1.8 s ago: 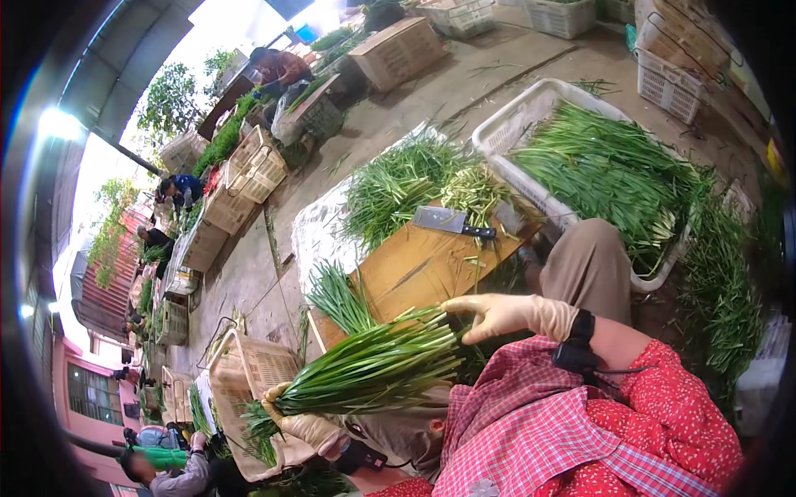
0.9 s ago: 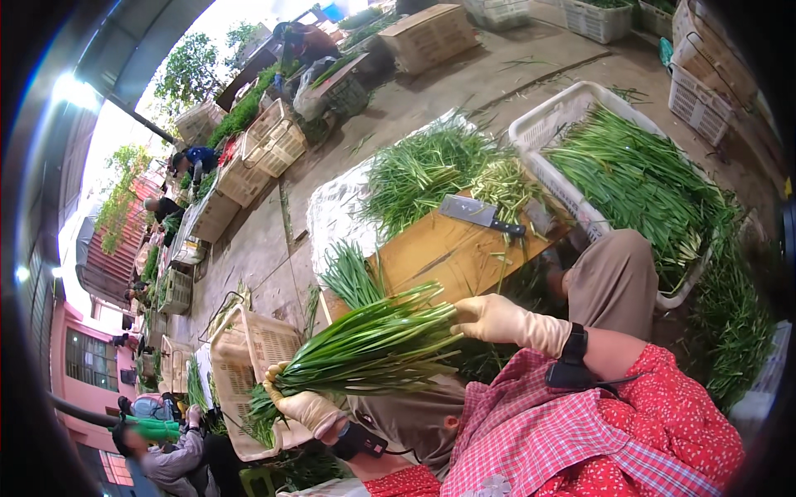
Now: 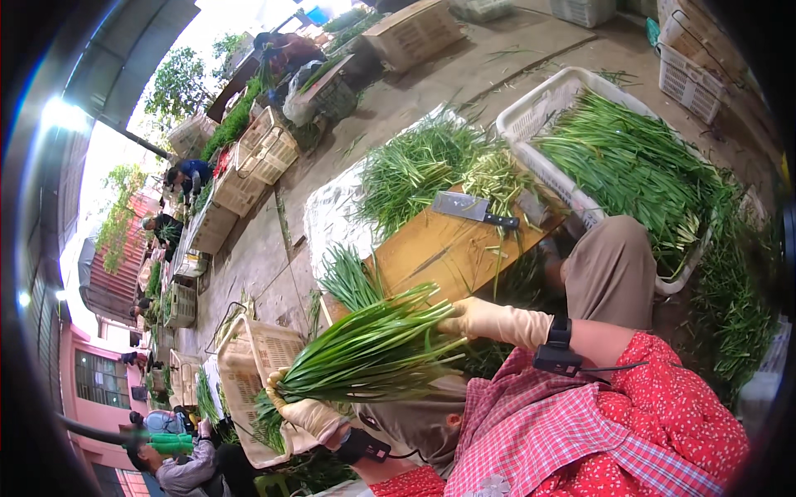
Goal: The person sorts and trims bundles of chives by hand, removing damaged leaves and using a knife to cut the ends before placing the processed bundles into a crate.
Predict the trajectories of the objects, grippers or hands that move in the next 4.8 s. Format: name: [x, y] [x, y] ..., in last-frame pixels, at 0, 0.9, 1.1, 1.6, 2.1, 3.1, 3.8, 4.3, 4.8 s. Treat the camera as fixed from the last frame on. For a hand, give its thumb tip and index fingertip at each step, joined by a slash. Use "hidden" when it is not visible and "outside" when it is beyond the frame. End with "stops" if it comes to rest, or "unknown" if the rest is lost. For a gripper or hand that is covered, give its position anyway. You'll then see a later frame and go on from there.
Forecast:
bundle of green chives: [354, 353] [353, 351] [346, 356] [344, 344] [356, 327] [344, 327] [361, 308] [396, 262] [426, 260]
left hand: [266, 387]/[268, 378] [262, 382]/[263, 373] [259, 386]/[260, 375] [255, 374]/[256, 363] [261, 358]/[269, 349] [261, 345]/[267, 337] [291, 308]/[302, 313] [346, 224]/[354, 225] [430, 286]/[406, 292]
right hand: [435, 327]/[434, 326] [478, 318]/[472, 298] [448, 318]/[450, 324] [471, 353]/[466, 346] [429, 357]/[425, 359] [508, 299]/[488, 284] [413, 266]/[406, 262] [462, 259]/[449, 280] [473, 268]/[482, 262]

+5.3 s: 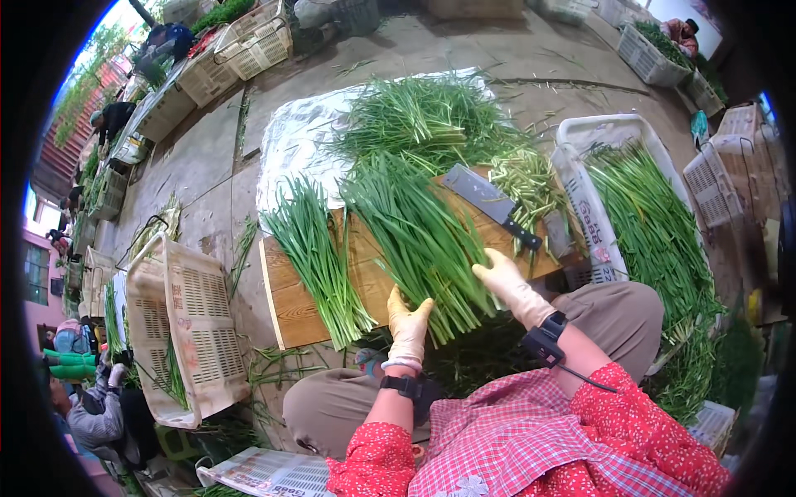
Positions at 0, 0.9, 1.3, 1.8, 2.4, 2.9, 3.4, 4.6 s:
left hand: [428, 299]/[399, 284] [416, 293]/[402, 283] [429, 293]/[399, 285] [418, 300]/[398, 282] [415, 289]/[399, 283] [431, 279]/[414, 274] [421, 277]/[422, 266] [379, 280]/[374, 271]
right hand: [476, 266]/[480, 255] [450, 278]/[439, 257] [437, 239]/[438, 236] [444, 307]/[432, 288] [445, 287]/[443, 287] [455, 302]/[452, 302] [465, 333]/[459, 333] [491, 133]/[494, 116]

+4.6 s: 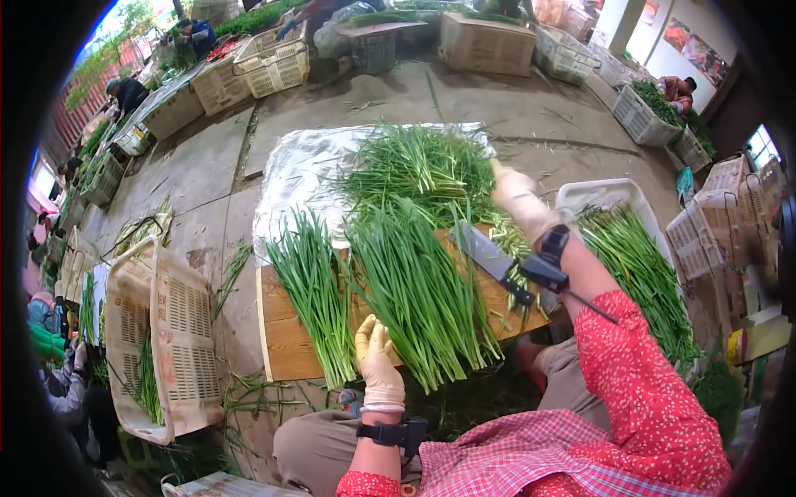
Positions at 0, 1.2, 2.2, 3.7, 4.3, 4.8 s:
bundle of green chives: [417, 288] [400, 299] [492, 291] [276, 388] [289, 391] [287, 403]
left hand: [376, 326]/[370, 318] [401, 320]/[392, 315] [458, 322]/[423, 282] [219, 386]/[222, 365] [226, 382]/[236, 372] [231, 409]/[234, 380]
right hand: [491, 193]/[496, 177] [412, 316]/[417, 310] [470, 373]/[454, 346] [448, 376]/[441, 360] [404, 393]/[394, 396] [416, 381]/[414, 379]

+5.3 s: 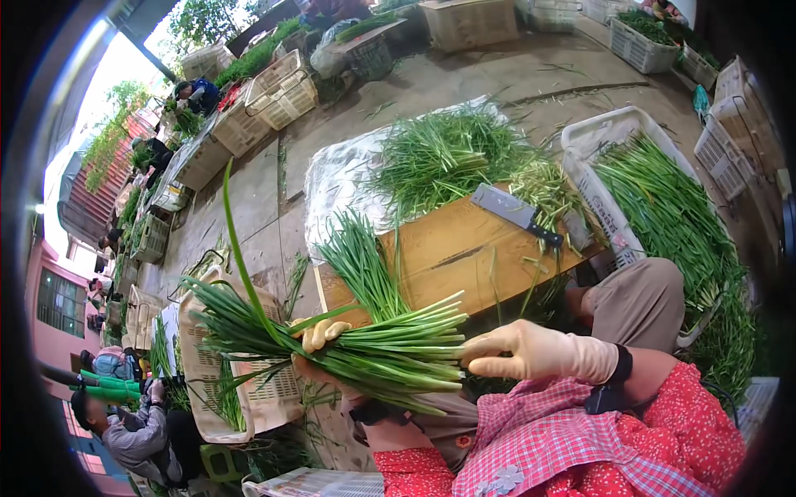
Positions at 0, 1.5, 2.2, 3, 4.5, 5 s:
bundle of green chives: [346, 350] [342, 354] [343, 350] [372, 304] [390, 264] [382, 256]
left hand: [293, 360]/[293, 332] [283, 364]/[278, 344] [294, 342]/[299, 322] [375, 291]/[385, 275] [410, 291]/[370, 302] [432, 292]/[377, 299]
right hand: [477, 372]/[464, 355] [471, 364]/[456, 345] [510, 261]/[500, 258] [449, 360]/[437, 305] [425, 292]/[438, 284] [381, 283]/[384, 269]

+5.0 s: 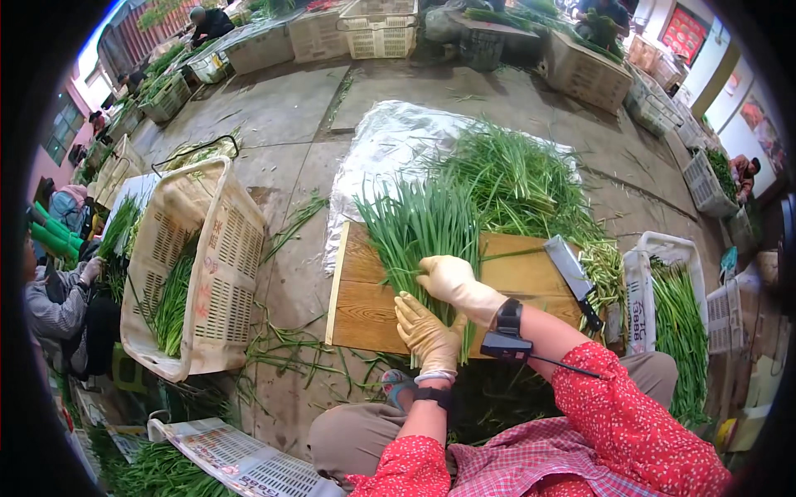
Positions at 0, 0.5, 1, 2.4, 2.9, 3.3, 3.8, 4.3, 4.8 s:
bundle of green chives: [430, 252] [432, 257] [436, 260] [433, 263] [429, 273] [427, 258] [424, 269] stops
left hand: [463, 316]/[403, 296] [464, 313]/[404, 295] [460, 315]/[401, 294] [457, 321]/[406, 280] [403, 290]/[373, 277] [424, 301]/[387, 282] [400, 306]/[384, 284] [400, 307]/[389, 285] [399, 298]/[389, 284]
right hand: [417, 282]/[423, 266] [470, 131]/[467, 137] [507, 274]/[501, 258] [483, 418]/[482, 415] [484, 383]/[487, 375] [434, 319]/[442, 305] [477, 311]/[475, 301] [420, 343]/[424, 333] [464, 399]/[463, 405]

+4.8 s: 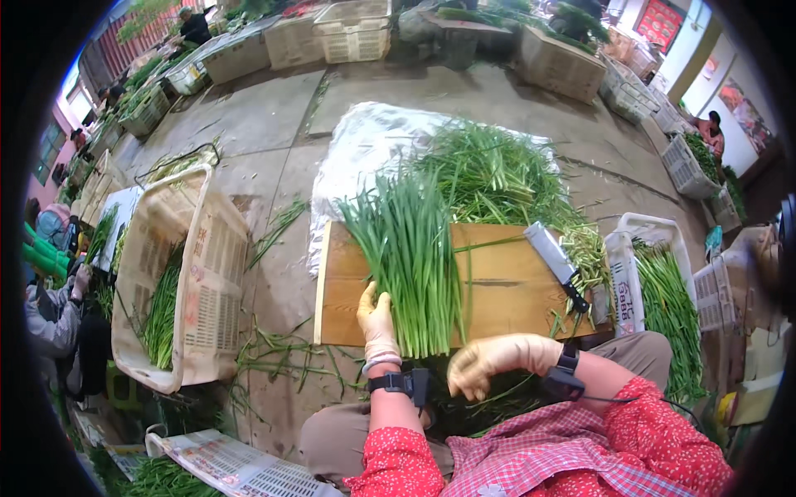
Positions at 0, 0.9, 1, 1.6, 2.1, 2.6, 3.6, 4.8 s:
bundle of green chives: [413, 263] [401, 255] [407, 252] [411, 241] stops
bundle of untrimmed chives: hidden hidden hidden hidden [641, 320] [620, 300] [615, 285] [653, 298]
left hand: [386, 293]/[376, 280] [417, 302]/[363, 276] [421, 303]/[367, 274] [413, 291]/[372, 259] [538, 360]/[552, 316] [527, 384]/[527, 354] [551, 380]/[551, 358] [642, 258]/[642, 252]
right hand: [457, 387]/[458, 393] [453, 294]/[447, 292] [469, 244]/[471, 231] [689, 313]/[690, 302] [648, 280]/[647, 272] [632, 267]/[631, 265] [608, 257]/[609, 258] [657, 276]/[658, 247]

